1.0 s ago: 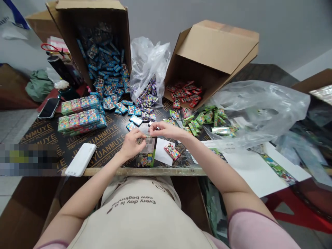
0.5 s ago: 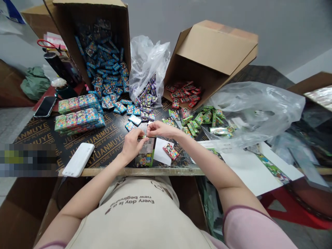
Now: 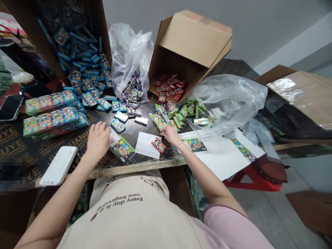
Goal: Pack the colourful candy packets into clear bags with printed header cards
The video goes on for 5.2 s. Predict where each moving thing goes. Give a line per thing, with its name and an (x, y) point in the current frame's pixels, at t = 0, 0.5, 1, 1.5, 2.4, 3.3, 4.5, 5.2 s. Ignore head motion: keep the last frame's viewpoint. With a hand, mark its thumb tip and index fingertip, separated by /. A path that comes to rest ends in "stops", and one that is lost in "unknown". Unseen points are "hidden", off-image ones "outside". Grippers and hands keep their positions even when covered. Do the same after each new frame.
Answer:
clear bag with printed header card: (120, 147) (110, 149) (119, 142) (125, 151) (122, 155) (127, 151) (103, 123) (56, 115)
white printed paper slip: (147, 145) (147, 145) (147, 145) (147, 145) (147, 145) (147, 145) (147, 145) (146, 134)
red candy packet: (159, 145) (159, 143) (157, 144) (154, 146) (154, 146) (154, 146) (151, 139) (154, 140)
left hand: (110, 138)/(111, 131) (121, 154)/(126, 145) (127, 135)/(127, 122) (127, 133)/(126, 133) (124, 144)/(124, 146) (125, 142)/(128, 142) (99, 132)/(102, 123) (114, 131)/(107, 115)
right hand: (161, 133)/(160, 133) (162, 136)/(160, 136) (143, 131)/(146, 121) (131, 133)/(135, 126) (132, 141)/(138, 134) (142, 126)/(144, 124) (150, 127)/(149, 123) (150, 136)/(148, 136)

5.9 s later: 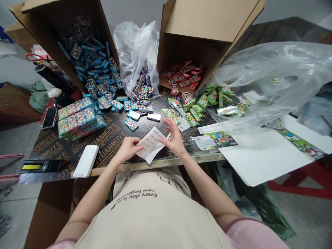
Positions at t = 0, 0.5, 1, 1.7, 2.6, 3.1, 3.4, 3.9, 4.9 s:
white printed paper slip: (151, 145) (142, 151) (146, 152) (144, 151) (147, 150) (146, 143) (162, 138) stops
red candy packet: (169, 137) hidden hidden hidden hidden (173, 139) (181, 130) (169, 138) (169, 138)
clear bag with printed header card: (175, 118) (175, 118) (175, 118) (175, 118) (175, 118) (175, 118) (175, 118) (175, 118) (136, 130)
left hand: (145, 148)/(143, 149) (137, 136)/(135, 139) (136, 138)/(134, 142) (138, 141)/(138, 142) (137, 139)/(137, 142) (135, 135)/(133, 140) (152, 130)/(148, 136) (147, 133)/(145, 128) (134, 123)/(146, 124)
right hand: (158, 138)/(163, 120) (154, 136)/(155, 138) (154, 137)/(155, 138) (154, 138)/(155, 140) (157, 135)/(157, 136) (169, 140)/(171, 126) (179, 136)/(180, 127) (180, 125)/(182, 119) (139, 147)/(136, 140)

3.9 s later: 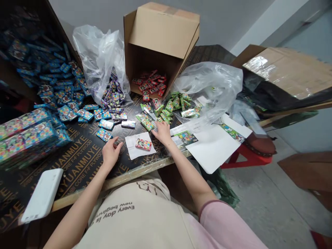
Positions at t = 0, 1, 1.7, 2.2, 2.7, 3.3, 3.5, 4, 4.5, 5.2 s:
clear bag with printed header card: (148, 124) (104, 145) (110, 162) (104, 166) (105, 158) (109, 150) (111, 148) (112, 158) (109, 160) (107, 163)
left hand: (121, 142)/(119, 137) (104, 137)/(118, 135) (117, 158)/(120, 156) (114, 173)/(119, 145) (108, 154)/(114, 151) (107, 153)/(108, 149) (111, 159)/(112, 151) (105, 149)/(109, 142) (101, 144)/(102, 137) (98, 153)/(103, 148)
right hand: (153, 130)/(154, 124) (110, 164)/(106, 156) (113, 155)/(111, 140) (113, 164)/(116, 153) (114, 142)/(116, 130) (113, 159)/(113, 154) (117, 155)/(116, 145) (114, 133)/(116, 134) (117, 136)/(115, 136) (115, 144)/(112, 144)

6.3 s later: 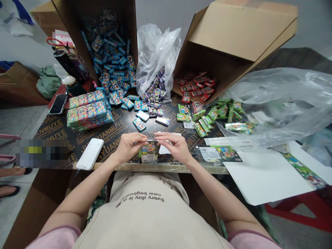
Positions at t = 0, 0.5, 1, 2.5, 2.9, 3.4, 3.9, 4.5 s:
clear bag with printed header card: (149, 150) (134, 140) (129, 138) (132, 142) (132, 140) (128, 142) (131, 142) (135, 140)
blue candy packet: (140, 124) (140, 124) (140, 124) (155, 139) hidden hidden hidden hidden
purple candy packet: (162, 121) (162, 121) (162, 121) (162, 121) (162, 121) (150, 128) (159, 133) (153, 136)
left hand: (147, 142)/(148, 142) (114, 136)/(111, 132) (137, 151)/(140, 135) (146, 149)/(144, 124) (147, 146)/(141, 121) (149, 130)/(148, 131) (147, 148)/(144, 130) (143, 147)/(140, 123)
right hand: (161, 140)/(156, 136) (145, 139)/(145, 133) (145, 124)/(143, 118) (155, 148)/(147, 130) (152, 138)/(149, 127) (151, 136)/(155, 121) (157, 141)/(158, 126) (152, 147)/(154, 126)

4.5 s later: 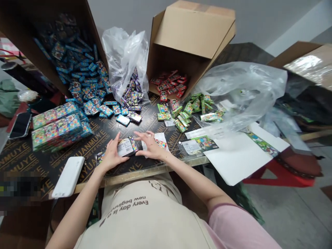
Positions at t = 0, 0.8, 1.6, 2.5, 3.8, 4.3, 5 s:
clear bag with printed header card: (117, 151) (117, 153) (119, 154) (118, 150) (115, 156) (115, 153) (127, 148)
red candy packet: hidden hidden (154, 107) (150, 133) hidden hidden hidden
green candy packet: (181, 125) (181, 125) (181, 125) (181, 125) (145, 151) (147, 141) hidden
bunch of red candy packets: (170, 84) (174, 81) (168, 90) (164, 95) stops
left hand: (127, 156)/(119, 132) (126, 160)/(134, 146) (126, 159)/(135, 143) (136, 151)/(131, 134) (142, 148)/(138, 147) (131, 157)/(127, 137) (131, 144)/(121, 130)
right hand: (135, 155)/(134, 133) (165, 78)/(175, 71) (156, 91)/(157, 90) (148, 141)/(147, 126) (151, 149)/(142, 138) (144, 151)/(144, 131) (140, 135)/(144, 121)

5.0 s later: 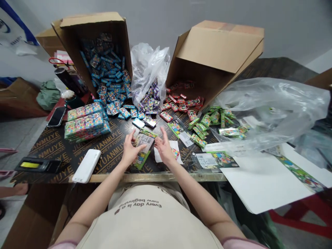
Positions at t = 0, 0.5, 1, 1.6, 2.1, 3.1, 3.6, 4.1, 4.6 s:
clear bag with printed header card: (142, 148) (143, 155) (145, 154) (146, 157) (147, 158) (147, 156) (144, 159) (136, 150) (128, 150)
left hand: (145, 145)/(137, 131) (136, 137)/(139, 138) (141, 138)/(139, 138) (142, 144)/(142, 147) (142, 148)/(146, 150) (141, 146)/(145, 146) (143, 148)/(140, 150) (134, 147)/(136, 135) (136, 164)/(141, 156)
right hand: (155, 137)/(159, 126) (151, 134)/(153, 130) (150, 137)/(149, 137) (151, 144)/(150, 143) (156, 151)/(153, 145) (166, 135)/(167, 137) (141, 145)/(145, 146) (168, 137)/(167, 134) (172, 141)/(171, 142)

